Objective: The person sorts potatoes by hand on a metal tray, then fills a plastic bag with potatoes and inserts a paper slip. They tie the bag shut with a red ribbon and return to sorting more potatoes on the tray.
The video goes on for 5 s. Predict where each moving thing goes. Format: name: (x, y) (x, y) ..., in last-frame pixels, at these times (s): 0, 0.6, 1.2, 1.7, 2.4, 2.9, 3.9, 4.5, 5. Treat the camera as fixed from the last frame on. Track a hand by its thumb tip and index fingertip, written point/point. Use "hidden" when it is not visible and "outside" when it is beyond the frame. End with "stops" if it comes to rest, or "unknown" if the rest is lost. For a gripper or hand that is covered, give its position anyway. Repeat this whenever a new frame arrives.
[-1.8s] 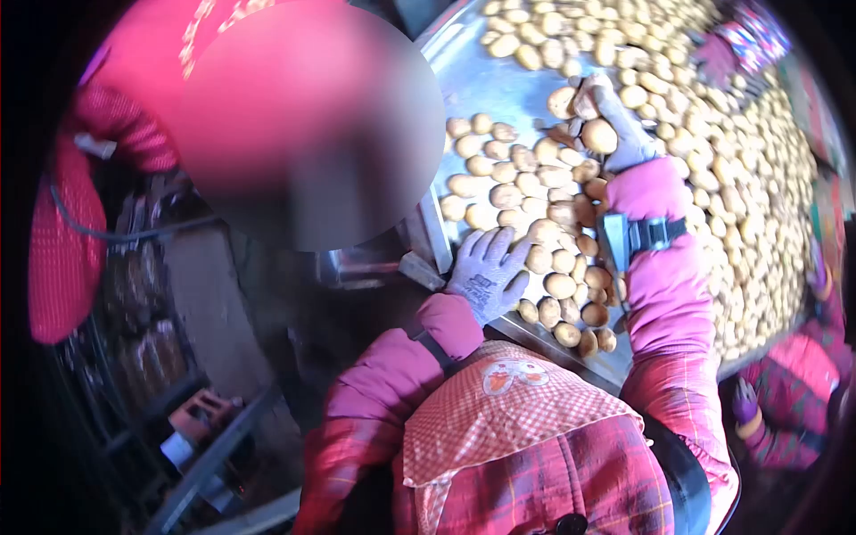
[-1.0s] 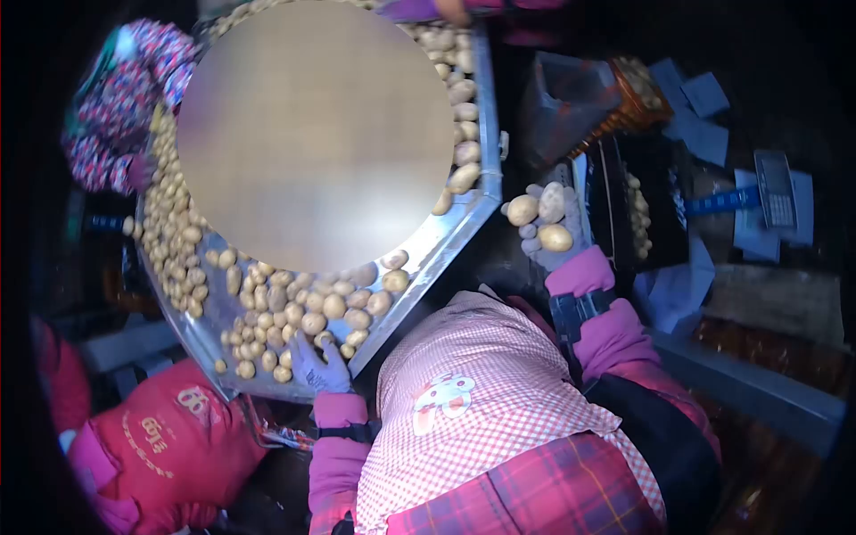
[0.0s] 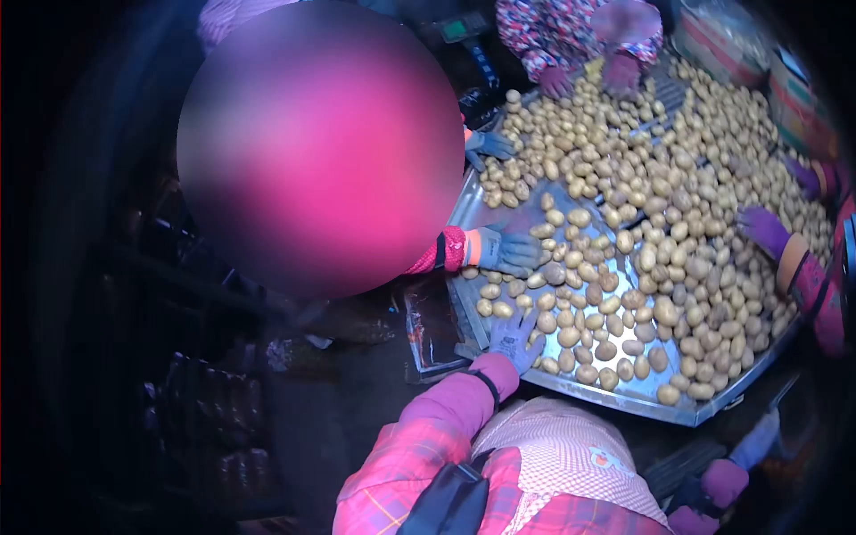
handful of three round potatoes: hidden hidden hidden hidden (502, 328) (509, 359) (471, 336) (493, 341) (490, 330)
left hand: (543, 340)/(535, 309) (541, 341)/(535, 313) (536, 359)/(539, 332) (539, 318)/(542, 292) (503, 328)/(514, 318) (496, 337)/(520, 343) (461, 320)/(494, 317) (484, 320)/(516, 318) (490, 310)/(515, 305)
right hand: (765, 423)/(771, 415) (687, 364)/(695, 356) (684, 361)/(691, 352) (682, 361)/(690, 352) (662, 361)/(670, 350) (556, 333)/(563, 323) (497, 326)/(505, 312) (552, 264)/(548, 247) (528, 302)/(522, 286)

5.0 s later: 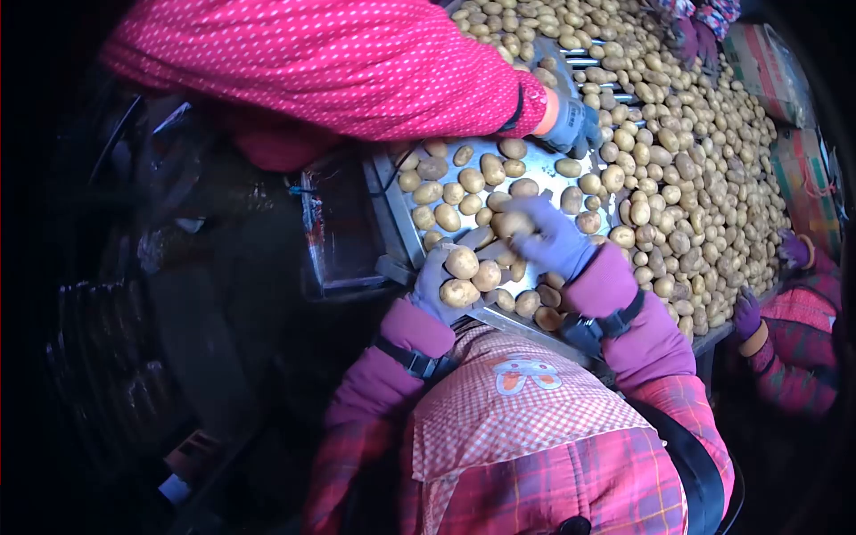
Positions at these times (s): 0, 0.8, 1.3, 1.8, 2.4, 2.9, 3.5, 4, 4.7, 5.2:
handful of three round potatoes: (467, 277) (459, 281) (554, 326) (665, 416) (677, 499) hidden hidden hidden hidden hidden
handful of yellow potatoes: (512, 225) (492, 221) (590, 288) (663, 413) hidden hidden hidden hidden hidden hidden
handful of yellow potatoes: hidden hidden hidden hidden hidden hidden hidden (660, 358) (662, 407) (662, 430)
left hand: (465, 243)/(497, 236) (441, 238)/(492, 239) (569, 343)/(578, 311) (670, 369)/(664, 387) (689, 462)/(676, 470) (593, 302)/(595, 287) (547, 302)/(555, 270) (566, 330)/(584, 306) (540, 310)/(547, 280) (545, 307)/(559, 282)
right hand: (515, 236)/(505, 208) (482, 229)/(487, 194) (585, 288)/(588, 267) (675, 414)/(670, 400) (600, 432)/(601, 429) (678, 414)/(680, 407) (600, 315)/(608, 294) (668, 353)/(663, 332) (622, 287)/(640, 258) (671, 434)/(675, 418)

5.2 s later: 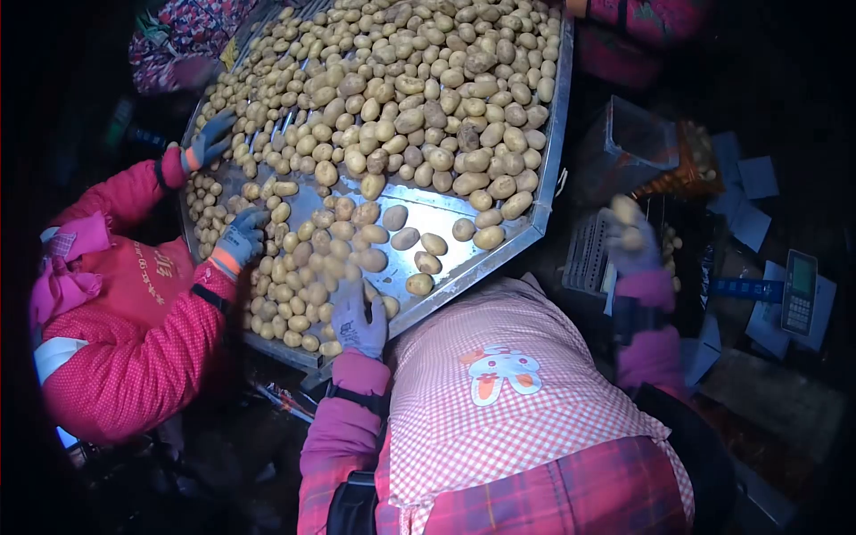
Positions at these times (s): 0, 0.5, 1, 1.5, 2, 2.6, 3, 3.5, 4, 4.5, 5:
pair of round potatoes: hidden hidden hidden (307, 185) (308, 183) (328, 211) (355, 283) (351, 312) (348, 310) (348, 320) (353, 317)
left hand: (377, 298)/(359, 277) (377, 299)/(360, 285) (364, 301)/(337, 284) (368, 302)/(345, 283) (365, 302)/(344, 283) (361, 297)/(341, 282) (330, 284)/(352, 266) (338, 298)/(340, 280) (313, 291)/(341, 272) (329, 313)/(339, 294) (320, 306)/(342, 288)
right hand: (638, 212)/(621, 197) (562, 160)/(568, 141) (345, 244)/(334, 226) (396, 258)/(379, 244) (330, 190)/(313, 179) (324, 218)/(317, 198) (336, 194)/(327, 176) (364, 155)/(346, 137) (415, 164)/(409, 134) (392, 235)/(369, 211) (431, 290)/(411, 258)

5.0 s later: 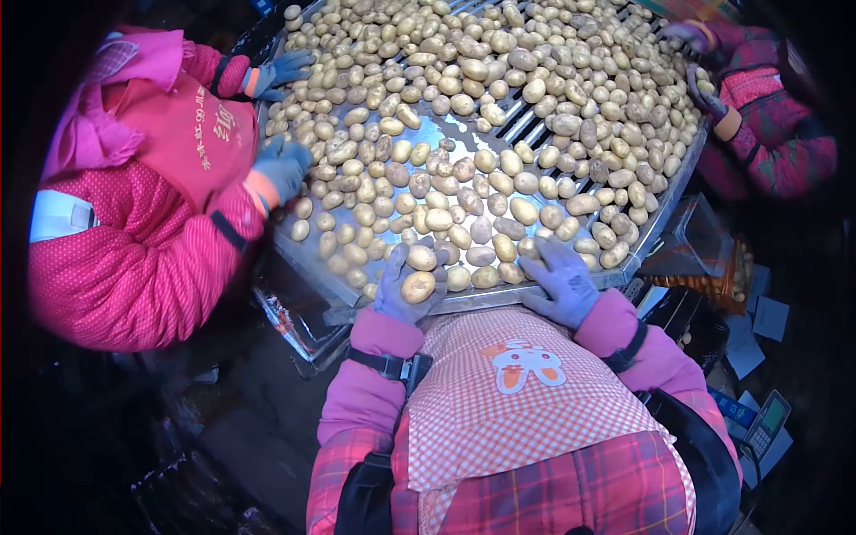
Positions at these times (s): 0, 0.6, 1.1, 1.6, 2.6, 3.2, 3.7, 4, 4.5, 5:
pair of round potatoes: (420, 274) (407, 284) (409, 280) (413, 280) (422, 266) (568, 242) (689, 364) hidden hidden hidden
handful of yellow potatoes: hidden hidden hidden (577, 203) (476, 227) (616, 283) (686, 379) hidden hidden hidden
left hand: (403, 252)/(428, 243) (388, 260)/(412, 249) (391, 254)/(429, 248) (391, 259)/(414, 248) (450, 279)/(450, 261) (616, 253)/(608, 227) (706, 373)/(711, 357) (643, 332)/(639, 323) (487, 289)/(486, 268) (489, 286)/(486, 261)
right hand: (533, 291)/(531, 255) (605, 213)/(612, 193) (562, 258)/(567, 218) (571, 217)/(582, 189) (487, 228)/(464, 212) (635, 261)/(604, 245) (693, 380)/(690, 365) (661, 365)/(656, 356) (598, 270)/(603, 240) (595, 232)/(588, 217)

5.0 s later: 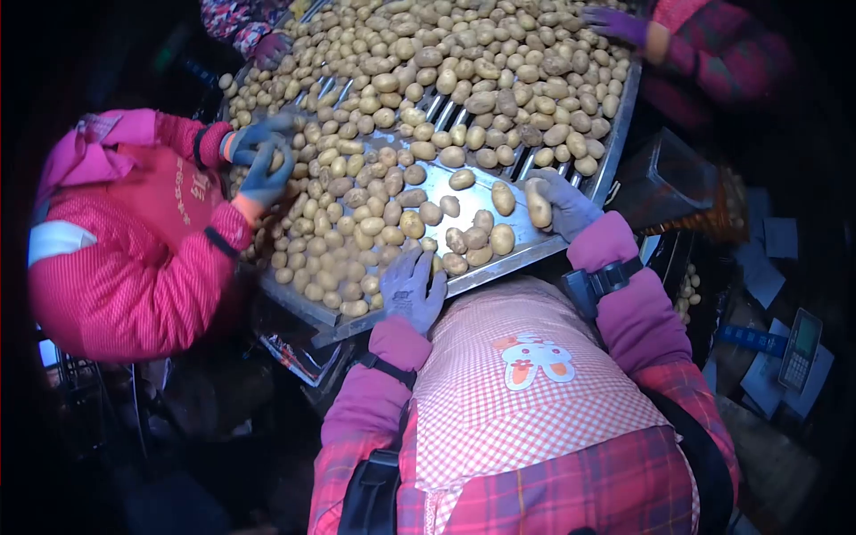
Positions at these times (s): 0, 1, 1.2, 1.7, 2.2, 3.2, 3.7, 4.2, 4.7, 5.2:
left hand: (439, 274)/(429, 252) (485, 251)/(482, 217) (453, 224)/(444, 197) (390, 286)/(385, 272) (400, 270)/(394, 252) (436, 275)/(428, 268) (436, 263)/(423, 262) (433, 264)/(421, 266) (421, 260)/(411, 261) (423, 260)/(416, 260)
right hand: (530, 192)/(527, 182) (684, 281)/(679, 271) (654, 216)/(647, 205) (492, 246)/(496, 224) (481, 225)/(494, 205) (618, 190)/(620, 178) (498, 117)/(500, 85) (482, 189)/(467, 161) (442, 119)/(425, 99) (573, 98)/(562, 91)

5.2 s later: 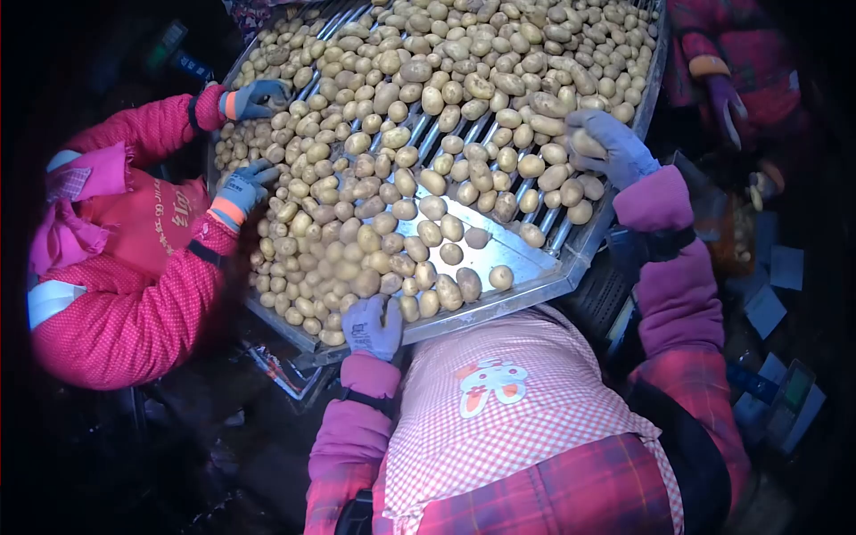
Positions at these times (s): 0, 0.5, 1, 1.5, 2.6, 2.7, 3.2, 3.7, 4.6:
oval yellow potato: (588, 144) (498, 190) (712, 317) hidden hidden hidden hidden hidden hidden
left hand: (394, 302)/(387, 301) (395, 303)/(387, 302) (397, 304)/(390, 302) (393, 323)/(385, 313) (358, 314)/(339, 289) stops
right hand: (570, 134)/(559, 123) (504, 218)/(495, 196) (718, 306)/(724, 295) (530, 236)/(541, 203) (525, 171)/(524, 145) (504, 193)/(498, 165) (568, 187)/(567, 169) (555, 174)/(557, 136) (533, 114)/(548, 95)

